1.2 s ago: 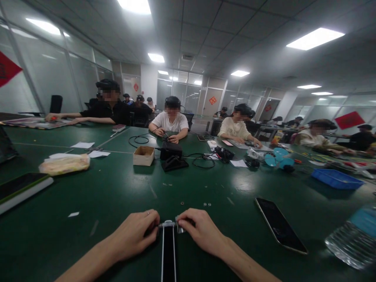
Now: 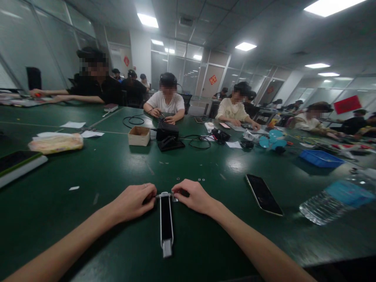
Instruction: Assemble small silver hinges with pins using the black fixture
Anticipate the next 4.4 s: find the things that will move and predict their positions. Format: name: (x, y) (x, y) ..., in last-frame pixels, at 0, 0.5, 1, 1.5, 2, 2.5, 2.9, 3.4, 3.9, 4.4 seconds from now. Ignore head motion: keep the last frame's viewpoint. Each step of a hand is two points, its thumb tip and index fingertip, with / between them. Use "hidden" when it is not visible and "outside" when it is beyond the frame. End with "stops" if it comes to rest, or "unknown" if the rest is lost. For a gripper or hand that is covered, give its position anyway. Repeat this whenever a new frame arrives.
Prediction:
small metal washer: (178, 179) hidden hidden hidden (167, 193) (165, 195) hidden hidden hidden hidden
left hand: (154, 200)/(153, 200) (149, 194)/(149, 193) (149, 192)/(148, 194) (155, 195)/(157, 194) (161, 197)/(165, 196) (161, 198)/(163, 198) (151, 193)/(152, 195) (153, 195)/(155, 198) (154, 194)/(154, 197) (153, 198)/(155, 199)
right hand: (175, 196)/(171, 193) (182, 183)/(178, 179) (187, 185)/(186, 185) (178, 189)/(173, 186) (168, 196)/(168, 197) (165, 195)/(167, 195) (173, 193)/(174, 193) (176, 197)/(173, 197) stops

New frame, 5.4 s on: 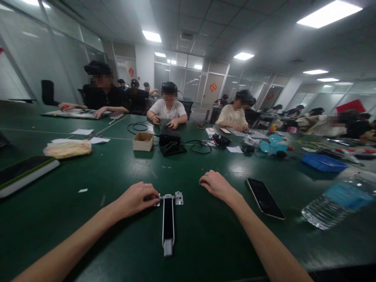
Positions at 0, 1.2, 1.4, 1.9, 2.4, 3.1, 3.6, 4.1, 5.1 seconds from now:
right hand: (202, 184)/(199, 185) (180, 201)/(178, 199) (180, 201)/(178, 198) (179, 201)/(177, 199) (179, 197)/(177, 198) (179, 200)/(178, 198) (182, 197)/(177, 197) (179, 200)/(177, 197) (178, 200)/(178, 197)

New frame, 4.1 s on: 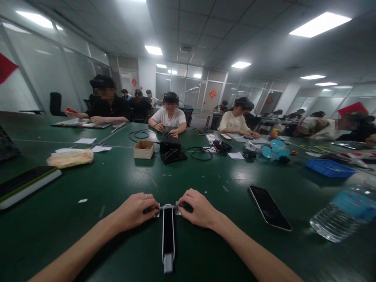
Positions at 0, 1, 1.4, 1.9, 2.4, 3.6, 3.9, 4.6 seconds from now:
small silver nut: (206, 191) (206, 191) (206, 191) (206, 191) (206, 191) (179, 205) (170, 210) (168, 209)
left hand: (157, 209)/(159, 211) (156, 209)/(158, 210) (156, 209)/(159, 210) (156, 209)/(159, 210) (156, 209)/(159, 210) (154, 207)/(158, 204) (164, 210)/(166, 206) (164, 210)/(169, 211)
right hand: (180, 209)/(178, 207) (179, 209)/(178, 206) (179, 206)/(178, 205) (180, 206)/(179, 207) (179, 206)/(177, 207) (196, 198)/(191, 196) (172, 210)/(171, 208) (164, 215)/(168, 209)

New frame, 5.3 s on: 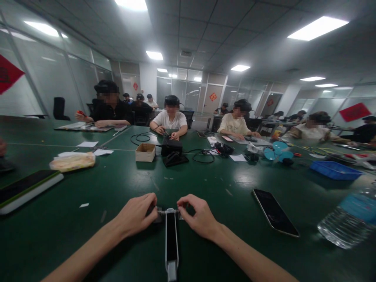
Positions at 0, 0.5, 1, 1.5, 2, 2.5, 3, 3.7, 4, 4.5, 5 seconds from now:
left hand: (157, 208)/(154, 210) (159, 207)/(155, 213) (160, 212)/(161, 213) (160, 215)/(161, 215) (161, 214)/(161, 214) (160, 213)/(162, 217) (160, 216)/(160, 220) (160, 214)/(163, 216) (160, 213)/(162, 215) (160, 215)/(161, 213) (159, 216)/(160, 213)
right hand: (181, 208)/(177, 206) (183, 207)/(180, 203) (182, 211)/(181, 210) (181, 215)/(180, 212) (181, 214)/(179, 212) (181, 214)/(180, 213) (182, 215)/(180, 215) (182, 213)/(181, 214) (181, 214)/(180, 214) stops

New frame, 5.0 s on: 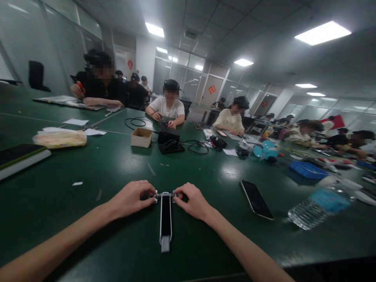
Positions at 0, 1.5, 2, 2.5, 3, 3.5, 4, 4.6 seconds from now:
black and silver hinge arm fixture: (166, 217) (236, 186) (234, 181) (233, 182) (230, 177) (233, 181) stops
small silver hinge bracket: (155, 197) (217, 172) (219, 167) stops
left hand: (155, 198)/(156, 196) (139, 183)/(139, 185) stops
right hand: (175, 199)/(174, 195) (224, 177)/(227, 176) (227, 170)/(229, 168) (221, 168)/(220, 166) (221, 165)/(220, 165) (224, 165)/(220, 165) (222, 166)/(219, 165) (220, 166)/(219, 164)

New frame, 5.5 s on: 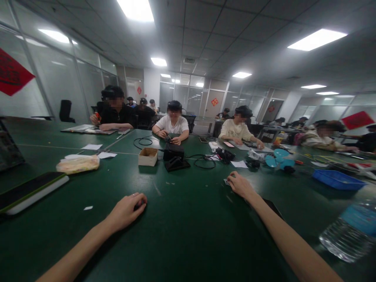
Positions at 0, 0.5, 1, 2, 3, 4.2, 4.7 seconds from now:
right hand: (229, 182)/(227, 181) (229, 181)/(228, 182) (230, 180)/(229, 181) (230, 181)/(228, 182) (234, 181)/(238, 181) stops

